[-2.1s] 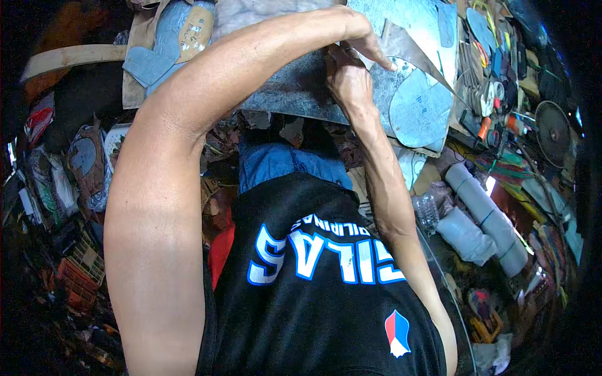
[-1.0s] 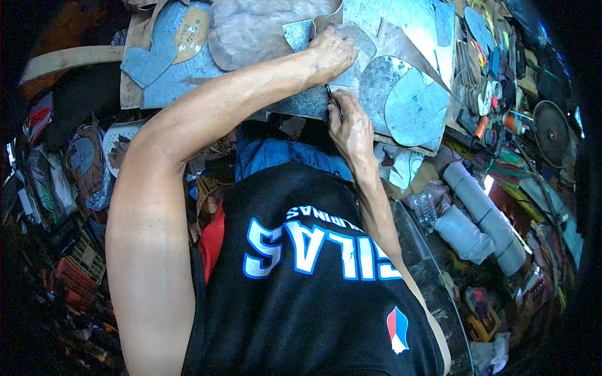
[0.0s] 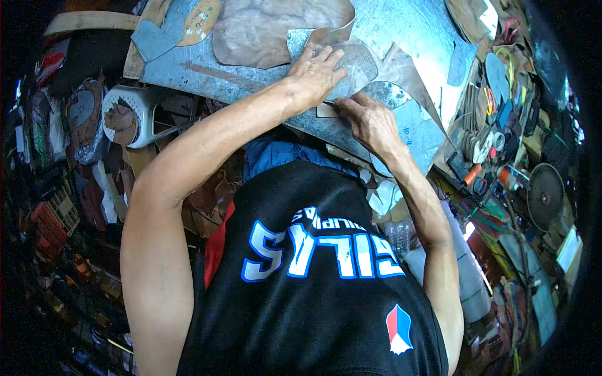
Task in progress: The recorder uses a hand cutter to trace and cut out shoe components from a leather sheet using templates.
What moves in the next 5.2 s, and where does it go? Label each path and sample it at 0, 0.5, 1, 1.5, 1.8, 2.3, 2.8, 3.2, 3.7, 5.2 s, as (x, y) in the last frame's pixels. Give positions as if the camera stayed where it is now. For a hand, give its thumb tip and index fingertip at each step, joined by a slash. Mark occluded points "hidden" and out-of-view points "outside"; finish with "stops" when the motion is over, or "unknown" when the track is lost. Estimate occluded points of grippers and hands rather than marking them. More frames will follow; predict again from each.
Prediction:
hand cutter: (335, 105) (362, 120) (347, 48) (340, 45) (337, 48) (349, 48) (363, 47) (367, 49) (377, 54) (372, 60)
left hand: (322, 88)/(342, 69) (320, 86)/(338, 68) (322, 85)/(333, 75) (323, 86)/(333, 77) (323, 88)/(332, 77) (317, 89)/(332, 77) (320, 86)/(331, 76) (320, 86)/(331, 77) (318, 87)/(334, 73) (331, 82)/(354, 71)
right hand: (352, 116)/(340, 103) (368, 130)/(365, 119) (357, 49)/(351, 40) (344, 49)/(333, 42) (343, 49)/(334, 43) (358, 47)/(351, 41) (371, 50)/(361, 42) (376, 51)/(367, 42) (379, 55)/(371, 46) (377, 69)/(374, 58)

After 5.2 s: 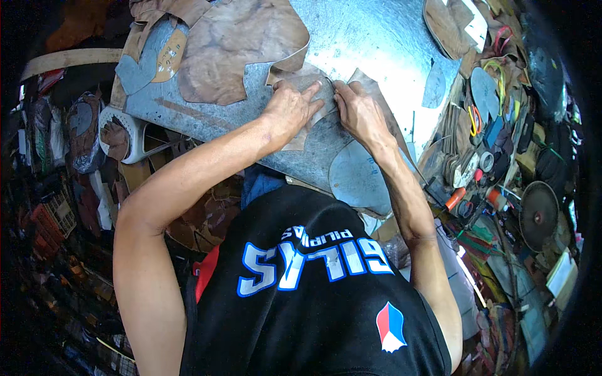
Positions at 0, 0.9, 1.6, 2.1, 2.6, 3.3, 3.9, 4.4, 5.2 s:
hand cutter: (335, 88) (339, 112) (330, 120) (321, 123) (313, 130) (428, 75) (321, 121) (286, 139) (310, 141)
pointed brown leather offcut: (372, 92) (372, 92) (372, 92) (372, 92) (372, 92) (383, 69) (334, 40) stops
left hand: (293, 113)/(319, 99) (286, 109)/(319, 98) (288, 107)/(321, 98) (294, 110)/(325, 103) (297, 113)/(324, 101) (283, 104)/(300, 88) (279, 117)/(298, 93) stops
right hand: (339, 97)/(338, 85) (340, 122)/(343, 112) (329, 124)/(337, 118) (319, 123)/(326, 120) (311, 130)/(322, 127) (416, 79)/(423, 78) (318, 131)/(325, 112) (297, 150)/(292, 137) (317, 148)/(312, 139)

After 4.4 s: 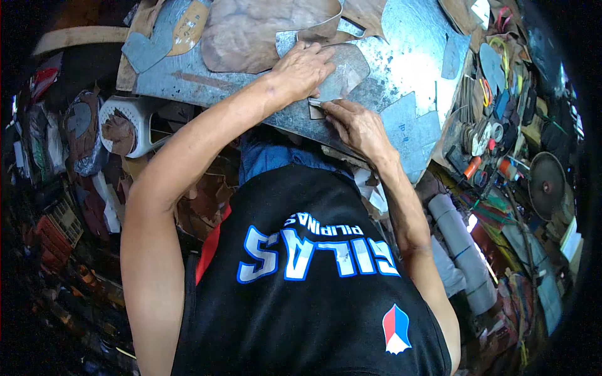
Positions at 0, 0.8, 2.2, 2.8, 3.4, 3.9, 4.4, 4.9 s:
hand cutter: (321, 108) (345, 110) (350, 81) (346, 90) (328, 122) (373, 119) (358, 43) (350, 42)
left hand: (313, 90)/(331, 65) (312, 89)/(330, 64) (318, 95)/(337, 68) (320, 92)/(338, 69) (320, 94)/(336, 70) (324, 95)/(337, 72) (334, 92)/(334, 69) (333, 92)/(333, 68)
right hand: (333, 118)/(327, 106) (353, 116)/(346, 108) (351, 87)/(355, 76) (348, 95)/(352, 85) (326, 126)/(335, 118) (372, 122)/(378, 114) (367, 68)/(358, 60) (364, 62)/(354, 56)

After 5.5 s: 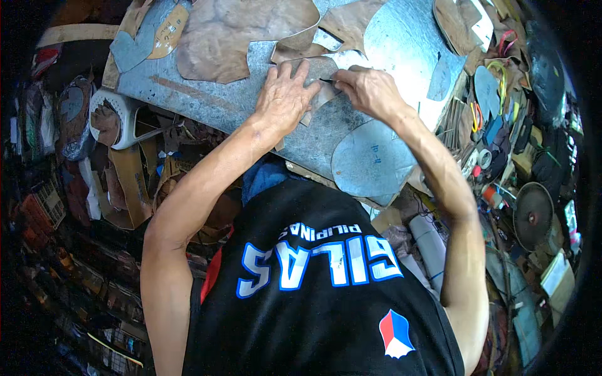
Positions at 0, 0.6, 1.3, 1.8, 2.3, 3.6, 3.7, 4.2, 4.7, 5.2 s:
hand cutter: (332, 82) (347, 116) (333, 98) (342, 107) (346, 97) (433, 137) (417, 140) (351, 167) (381, 120) (349, 52)
gray notched pattern template: (318, 77) (318, 77) (318, 77) (314, 86) (309, 91) (431, 101) (413, 102) (348, 127) (352, 136) (352, 136)
notched leather shoe component: hidden hidden (314, 106) (320, 99) (326, 86) (442, 76) stops
left hand: (307, 106)/(315, 83) (306, 104)/(316, 82) (294, 107)/(304, 80) (297, 106)/(308, 80) (285, 113)/(295, 88) (265, 144)/(272, 130) (265, 141)/(270, 133) (333, 114)/(336, 118) (345, 45)/(344, 30) (334, 48)/(339, 34)
right hand: (341, 86)/(337, 80) (350, 122)/(351, 115) (317, 94)/(332, 92) (324, 107)/(328, 113) (337, 97)/(346, 93) (441, 121)/(440, 118) (417, 126)/(416, 123) (348, 163)/(357, 156) (375, 119)/(377, 113) (355, 71)/(353, 54)

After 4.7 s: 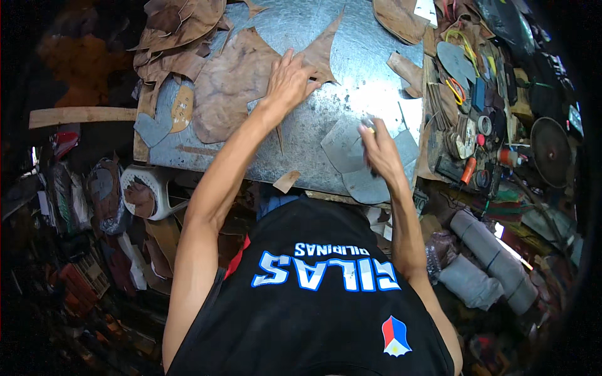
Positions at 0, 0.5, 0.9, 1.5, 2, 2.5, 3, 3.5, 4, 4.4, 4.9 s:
hand cutter: (369, 130) (324, 86) (323, 87) (350, 111) (359, 117) (366, 120) (334, 128) (301, 88) (320, 132) (314, 153) (318, 83)
pointed brown leather offcut: (319, 58) (318, 57) (319, 58) (317, 57) (332, 33) (189, 1) hidden hidden hidden hidden hidden
thin branched leather scrap: (279, 132) (279, 132) (279, 132) (279, 132) (279, 132) (279, 132) (279, 132) (278, 152) (278, 138) (269, 198) hidden
left hand: (317, 82)/(312, 70) (313, 87)/(312, 75) (314, 87)/(313, 75) (316, 71)/(306, 53) (328, 29)/(326, 27) (177, 15)/(180, 26) (265, 88)/(258, 78) (299, 126)/(301, 124) (284, 154)/(283, 134) (291, 175)/(297, 158) (214, 131)/(202, 118)
right hand: (363, 131)/(364, 125) (334, 99)/(327, 86) (333, 100)/(326, 87) (350, 118)/(351, 105) (357, 123)/(365, 112) (361, 123)/(366, 115) (323, 128)/(336, 120) (288, 93)/(306, 79) (319, 140)/(317, 125) (314, 160)/(311, 139) (295, 81)/(320, 79)

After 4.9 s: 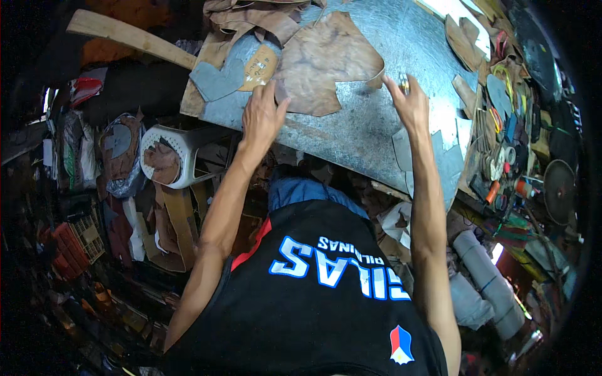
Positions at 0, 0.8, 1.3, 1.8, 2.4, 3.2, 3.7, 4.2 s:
hand cutter: (404, 86) (388, 180) (387, 178) (413, 169) (454, 177) (391, 113) (379, 151) (379, 159)
gray notched pattern template: (404, 150) (404, 150) (404, 150) (418, 152) (461, 150) (366, 114) (365, 116) (362, 130)
large brown leather sheet: (324, 62) (376, 113) (371, 117) (378, 110) (372, 116) (393, 95) stops
left hand: (290, 101)/(277, 85) (314, 80)/(317, 70) (376, 124)/(373, 98) (341, 122)/(341, 111) (305, 111)/(298, 97) (342, 108)/(341, 91) (337, 115)/(336, 96) (328, 113)/(327, 99)
right hand: (388, 77)/(404, 82) (379, 178)/(381, 183) (378, 178)/(378, 185) (401, 175)/(416, 158) (445, 177)/(446, 172) (387, 120)/(384, 111) (377, 155)/(382, 136) (370, 162)/(374, 147)

